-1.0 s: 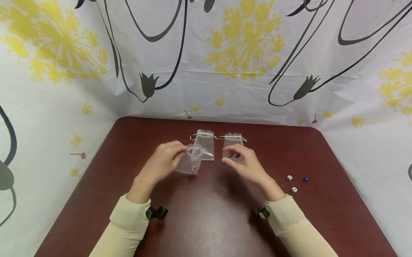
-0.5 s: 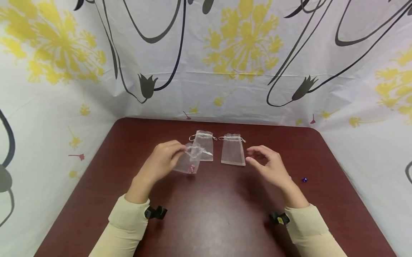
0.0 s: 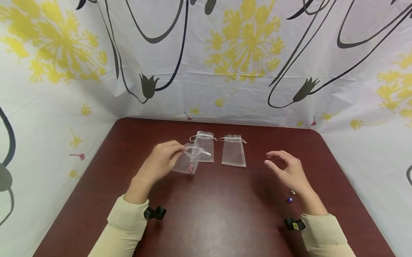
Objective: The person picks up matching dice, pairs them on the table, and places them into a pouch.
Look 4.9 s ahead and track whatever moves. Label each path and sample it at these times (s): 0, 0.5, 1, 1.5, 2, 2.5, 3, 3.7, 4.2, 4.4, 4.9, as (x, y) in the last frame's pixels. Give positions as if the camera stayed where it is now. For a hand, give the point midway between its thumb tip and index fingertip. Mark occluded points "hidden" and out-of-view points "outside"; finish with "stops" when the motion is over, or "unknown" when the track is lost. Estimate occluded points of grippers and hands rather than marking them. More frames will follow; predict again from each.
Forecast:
sheer drawstring pouch with red dice: (187, 161) (189, 161) (193, 161) (202, 163) (202, 159) (184, 153) (162, 157) (165, 148) stops
left hand: (189, 152) (190, 152) (195, 152) (203, 153) (190, 147) (163, 143) (143, 142) (153, 128) (171, 131) (180, 134) (203, 153)
right hand: (270, 159) (276, 159) (262, 156) (224, 157) (227, 150) (214, 143) (188, 141) (186, 128) (203, 130) (213, 132) (237, 138)

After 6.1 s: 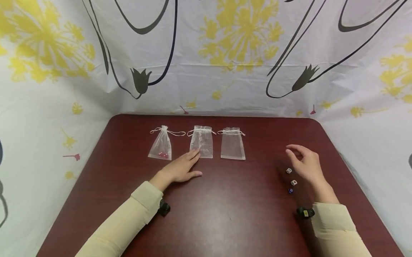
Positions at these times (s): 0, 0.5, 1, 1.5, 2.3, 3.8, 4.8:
small white die: (288, 171) (288, 171) (288, 171) (289, 171) (283, 162) (222, 169) (204, 187)
right hand: (290, 149) (291, 163) (288, 169) (290, 172) (284, 163) (222, 173) (205, 191)

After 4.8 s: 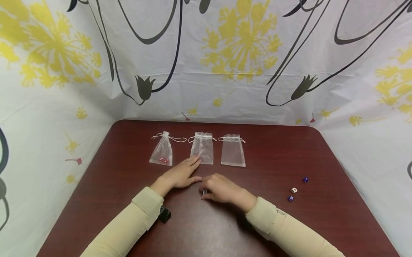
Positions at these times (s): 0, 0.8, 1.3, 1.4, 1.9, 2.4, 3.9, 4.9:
small white die: (294, 190) (294, 190) (294, 190) (294, 190) (294, 190) (294, 190) (295, 189) (282, 179)
right hand: (205, 196) (233, 179) (250, 178) (254, 178) (271, 176) (289, 178) (296, 191) (283, 182)

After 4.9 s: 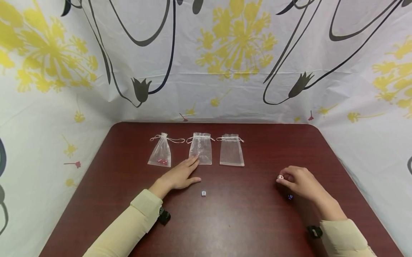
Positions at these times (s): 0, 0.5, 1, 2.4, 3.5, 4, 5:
sheer white drawstring pouch: (201, 148) (201, 148) (201, 148) (201, 148) (203, 150) (206, 153) (210, 155)
small white die: (280, 178) (257, 178) (237, 182) (214, 194) stops
right hand: (281, 180) (259, 180) (239, 186) (216, 198) (217, 197) (219, 189) (226, 149)

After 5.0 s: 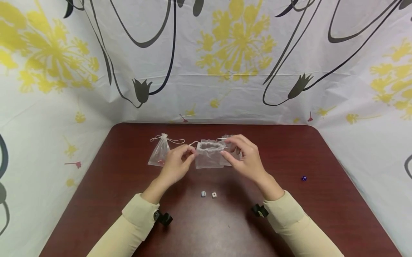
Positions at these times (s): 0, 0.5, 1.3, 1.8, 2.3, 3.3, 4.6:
sheer white drawstring pouch: (210, 155) (212, 155) (205, 165) (197, 161) (193, 162) (191, 163) (188, 166)
small white die: (203, 193) (203, 193) (203, 193) (203, 193) (203, 193) (203, 194) (209, 179)
left hand: (199, 155) (196, 151) (203, 156) (192, 151) (188, 151) (184, 152) (182, 156)
right hand: (226, 149) (226, 150) (216, 158) (215, 161) (209, 182) (206, 197) (212, 181)

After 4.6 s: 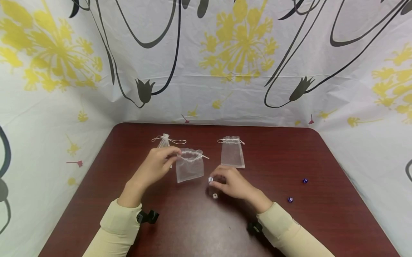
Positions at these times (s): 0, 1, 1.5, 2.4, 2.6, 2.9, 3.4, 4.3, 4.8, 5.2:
sheer white drawstring pouch: (190, 166) (192, 167) (195, 167) (200, 168) (199, 168) (199, 167) (196, 166) stops
small white die: (210, 180) (216, 153) (208, 152) (200, 153) (200, 179) (197, 177) (194, 177) stops
left hand: (184, 156) (187, 157) (191, 157) (198, 159) (198, 159) (197, 159) (192, 158) (188, 157) stops
right hand: (213, 182) (219, 156) (212, 155) (203, 157) (203, 158) (205, 157) (215, 158) (219, 170) (217, 180) (216, 186)

